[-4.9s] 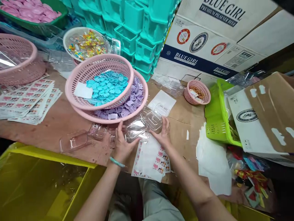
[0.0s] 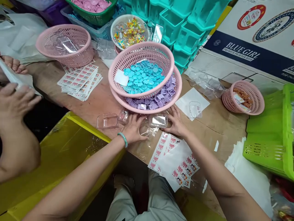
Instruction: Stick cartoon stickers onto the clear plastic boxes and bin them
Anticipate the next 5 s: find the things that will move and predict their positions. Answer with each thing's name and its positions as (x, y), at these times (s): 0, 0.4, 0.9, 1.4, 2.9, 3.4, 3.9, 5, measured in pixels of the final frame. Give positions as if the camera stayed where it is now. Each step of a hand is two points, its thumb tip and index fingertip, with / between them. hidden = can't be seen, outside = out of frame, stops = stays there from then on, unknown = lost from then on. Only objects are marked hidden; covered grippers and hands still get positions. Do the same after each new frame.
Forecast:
bunch of clear plastic boxes: (155, 123) (153, 125) (145, 132) (143, 134) (49, 188) (75, 172) hidden hidden
left hand: (147, 139)/(146, 117) (146, 135)/(140, 118) (134, 128)/(127, 123) (137, 126)/(138, 127) (46, 191)/(54, 186) (66, 176)/(70, 174) (45, 187)/(53, 184) (159, 132)/(150, 121)
right hand: (162, 130)/(163, 115) (159, 129)/(163, 117) (148, 137)/(154, 128) (150, 136)/(155, 126) (51, 182)/(58, 182) (71, 167)/(77, 166) (43, 182)/(48, 181) (185, 118)/(198, 110)

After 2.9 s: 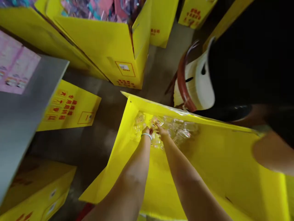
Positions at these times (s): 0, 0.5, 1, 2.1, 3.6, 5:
clear plastic box: hidden hidden hidden outside (181, 148) hidden
clear plastic box: hidden hidden hidden outside (149, 136) hidden
left hand: (148, 122)/(149, 123) (143, 116)/(144, 116) (158, 126)/(157, 127) outside (155, 140)/(150, 139) unknown
right hand: (154, 122)/(154, 126) (150, 116)/(151, 119) (171, 129)/(169, 130) outside (193, 150)/(179, 154) (150, 140)/(152, 138)

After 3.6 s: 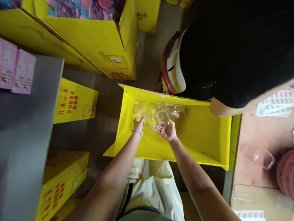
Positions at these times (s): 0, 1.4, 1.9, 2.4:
clear plastic box: (265, 159) (265, 159) (265, 159) (253, 166)
right hand: (170, 119)/(162, 123) (144, 122)/(146, 121) (181, 131)/(182, 126) (273, 179)/(271, 179)

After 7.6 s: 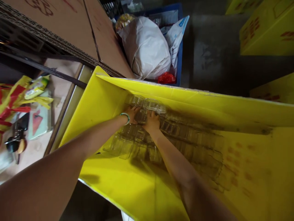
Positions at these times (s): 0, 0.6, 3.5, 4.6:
long stack of clear plastic boxes: (152, 120) (152, 120) (163, 125) (160, 123)
left hand: (137, 124)/(141, 108) (139, 126)/(143, 109) (138, 125)/(145, 112) (141, 125)/(148, 112)
right hand: (144, 127)/(149, 111) (146, 126)/(152, 110) (189, 138)/(186, 124) (177, 134)/(177, 119)

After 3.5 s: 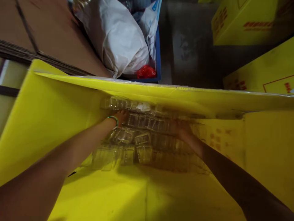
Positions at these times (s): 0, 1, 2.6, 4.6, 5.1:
right hand: (175, 132)/(171, 119) (163, 130)/(163, 115) unknown

